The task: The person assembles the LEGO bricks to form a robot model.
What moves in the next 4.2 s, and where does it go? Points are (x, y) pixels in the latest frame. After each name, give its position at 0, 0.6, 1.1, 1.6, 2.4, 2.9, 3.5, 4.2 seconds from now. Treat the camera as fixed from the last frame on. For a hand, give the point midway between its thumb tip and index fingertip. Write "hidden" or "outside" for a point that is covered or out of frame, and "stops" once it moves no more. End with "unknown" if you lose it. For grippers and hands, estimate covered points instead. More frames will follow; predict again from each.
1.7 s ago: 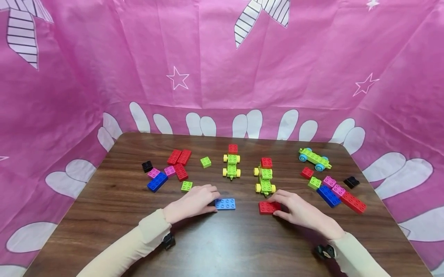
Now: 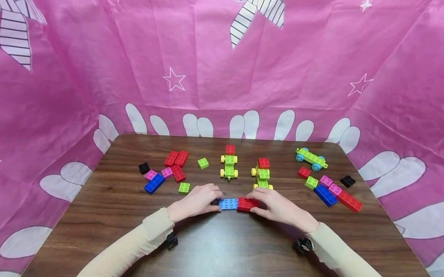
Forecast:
right hand: (253, 208) (252, 207) (248, 206) (247, 205) (246, 205) (245, 204) stops

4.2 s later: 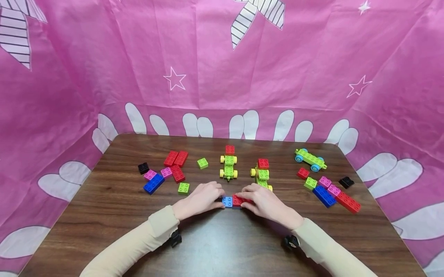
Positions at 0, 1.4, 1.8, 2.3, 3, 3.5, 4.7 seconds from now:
red rectangular brick: (181, 158) (181, 158) (181, 158) (181, 158) (181, 158) hidden (190, 156)
left hand: (229, 205) (229, 205) (229, 205) (229, 205) (227, 203) (198, 167) (194, 159)

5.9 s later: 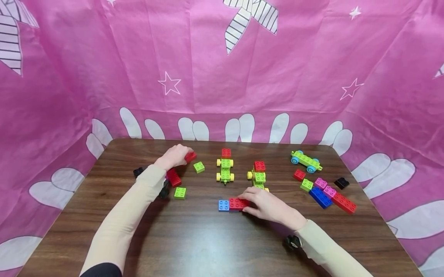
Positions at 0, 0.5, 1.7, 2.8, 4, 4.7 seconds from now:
red rectangular brick: (189, 157) (191, 154) (211, 175) (216, 197) stops
left hand: (192, 158) (192, 154) (213, 176) (218, 198) (219, 201) (221, 203)

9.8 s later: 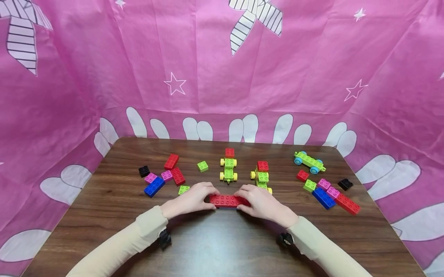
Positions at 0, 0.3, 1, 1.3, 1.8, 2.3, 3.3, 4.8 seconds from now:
light blue flat brick: (229, 207) (229, 207) (229, 208) (230, 209) (232, 210) (235, 211) hidden (254, 164)
red rectangular brick: (239, 201) (239, 201) (240, 202) (240, 202) (242, 203) (246, 204) (265, 183) (265, 159)
red rectangular brick: (220, 200) (220, 200) (220, 202) (220, 202) (222, 204) (226, 205) (244, 179) (245, 155)
left hand: (222, 204) (222, 204) (222, 194) (223, 183) (223, 167) (224, 159) (230, 153) (231, 156)
right hand: (240, 205) (239, 205) (239, 207) (239, 206) (241, 207) (245, 208) (265, 185) (265, 160)

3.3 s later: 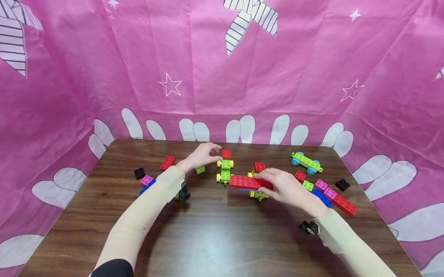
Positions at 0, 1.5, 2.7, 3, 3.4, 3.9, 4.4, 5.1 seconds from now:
red rectangular brick: (262, 184) (262, 160) (257, 161) stops
red rectangular brick: (240, 181) (242, 156) (237, 159) stops
green brick car with yellow wheels and red top: (225, 170) (226, 172) (227, 181) stops
left hand: (226, 154) (228, 157) (229, 166) (230, 166) (231, 165) (232, 161) stops
right hand: (261, 187) (262, 161) (257, 163) stops

